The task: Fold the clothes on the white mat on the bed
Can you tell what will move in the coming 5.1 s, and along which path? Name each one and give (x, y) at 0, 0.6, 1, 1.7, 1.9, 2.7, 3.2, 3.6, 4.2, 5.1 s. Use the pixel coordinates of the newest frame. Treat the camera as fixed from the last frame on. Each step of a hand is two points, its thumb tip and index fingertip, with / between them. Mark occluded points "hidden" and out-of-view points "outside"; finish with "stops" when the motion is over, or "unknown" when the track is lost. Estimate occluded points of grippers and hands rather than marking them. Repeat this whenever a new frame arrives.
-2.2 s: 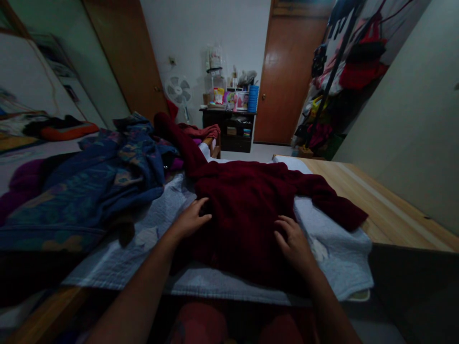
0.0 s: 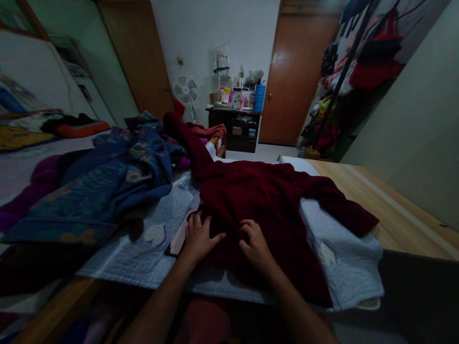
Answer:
left hand: (222, 233)/(212, 217) (212, 225)/(207, 213) (184, 215)/(186, 205) (218, 262)/(224, 228) (208, 250)/(222, 227) unknown
right hand: (244, 241)/(238, 234) (263, 226)/(258, 226) (255, 232)/(253, 230) (253, 240)/(250, 230) (253, 239)/(250, 230) (258, 278)/(249, 244) (281, 219)/(280, 220) (282, 200)/(280, 197) (247, 276)/(240, 249) (291, 249)/(279, 247)

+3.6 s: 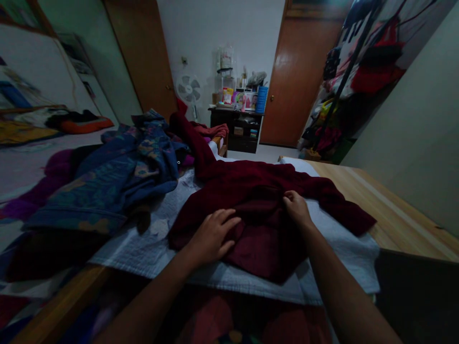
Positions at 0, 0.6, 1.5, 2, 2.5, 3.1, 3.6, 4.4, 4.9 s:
left hand: (228, 240)/(238, 218) (213, 240)/(228, 236) (239, 261)/(251, 259) (236, 229)/(241, 219) (243, 232)/(241, 213) (242, 214)/(247, 199) (244, 223)/(246, 214) (247, 223)/(254, 216) (238, 217)/(242, 201)
right hand: (283, 199)/(281, 195) (248, 270)/(242, 244) (291, 245)/(280, 243) (291, 220)/(293, 212) (283, 214)/(292, 201) (299, 202)/(296, 190) (276, 214)/(271, 205) (260, 227)/(256, 211) (258, 212)/(253, 205)

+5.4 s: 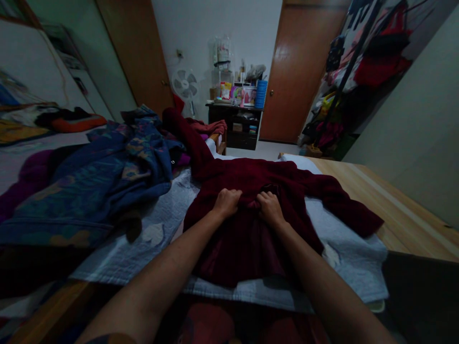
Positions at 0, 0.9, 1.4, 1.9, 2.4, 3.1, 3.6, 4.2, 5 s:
left hand: (236, 202)/(240, 198) (242, 232)/(248, 216) (245, 242)/(252, 232) (230, 223)/(235, 209) (219, 225)/(227, 208) (215, 253)/(230, 234) (233, 262)/(245, 253) (229, 252)/(232, 254) (219, 245)/(231, 234)
right hand: (261, 207)/(256, 202) (293, 227)/(287, 207) (336, 218)/(327, 213) (333, 240)/(323, 231) (346, 235)/(343, 233) (334, 246)/(328, 228) (334, 249)/(326, 232) (352, 240)/(338, 228) (298, 251)/(287, 240)

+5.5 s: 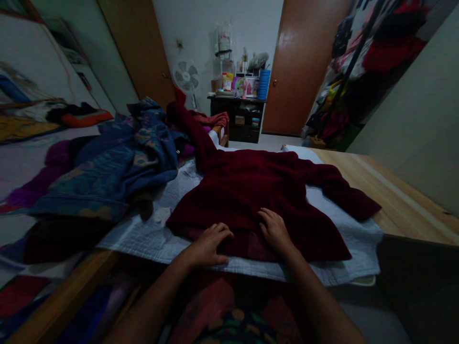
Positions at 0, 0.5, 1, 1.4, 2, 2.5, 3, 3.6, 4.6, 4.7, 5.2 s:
left hand: (226, 258)/(234, 241) (232, 231)/(236, 231) (238, 255)/(244, 249) (234, 246)/(240, 243) (212, 243)/(223, 239) (230, 235)/(232, 233) (238, 232)/(244, 229) (239, 231)/(247, 218) (243, 239)/(245, 213) (243, 241)/(245, 215) (245, 191)/(248, 189)
right hand: (263, 224)/(257, 213) (252, 237)/(253, 215) (256, 230)/(248, 221) (253, 237)/(247, 234) (248, 246)/(241, 235) (244, 241)/(242, 222) (258, 212)/(256, 205) (250, 195)/(253, 185) (251, 178)/(253, 179) (253, 173)/(256, 175) (258, 180)/(259, 174)

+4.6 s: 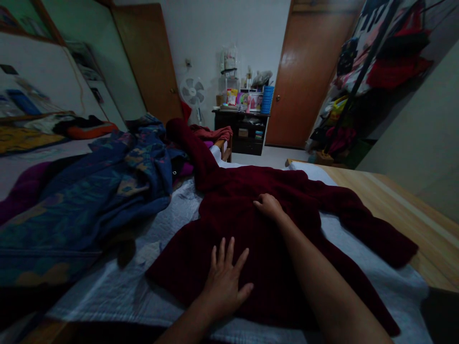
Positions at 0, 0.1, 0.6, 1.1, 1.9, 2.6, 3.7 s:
dark red long-sleeved coat: (258, 229) (259, 229) (258, 228) (257, 224) (258, 218) (257, 215) (255, 218)
left hand: (247, 286)/(249, 249) (246, 288)/(249, 251) (250, 221)/(253, 217) (238, 182)/(233, 179) (238, 175)/(234, 175) (236, 161)/(235, 161) (248, 196)/(248, 190)
right hand: (256, 201)/(258, 202) (259, 196)/(262, 198) (264, 203)/(265, 195) (265, 203)/(265, 196) (268, 201)/(264, 198) (269, 199)/(266, 195) (261, 204)/(267, 197)

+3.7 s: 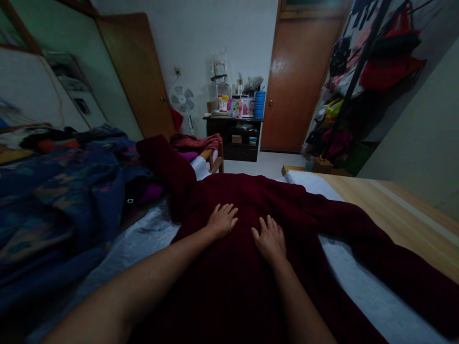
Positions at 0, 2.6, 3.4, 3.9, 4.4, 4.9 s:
dark red long-sleeved coat: (247, 248) hidden (252, 262) (251, 260) stops
left hand: (237, 219)/(238, 210) (254, 274)/(255, 267) (336, 275)/(345, 268) (290, 254)/(296, 255) (290, 256)/(296, 235) (272, 255)/(271, 237)

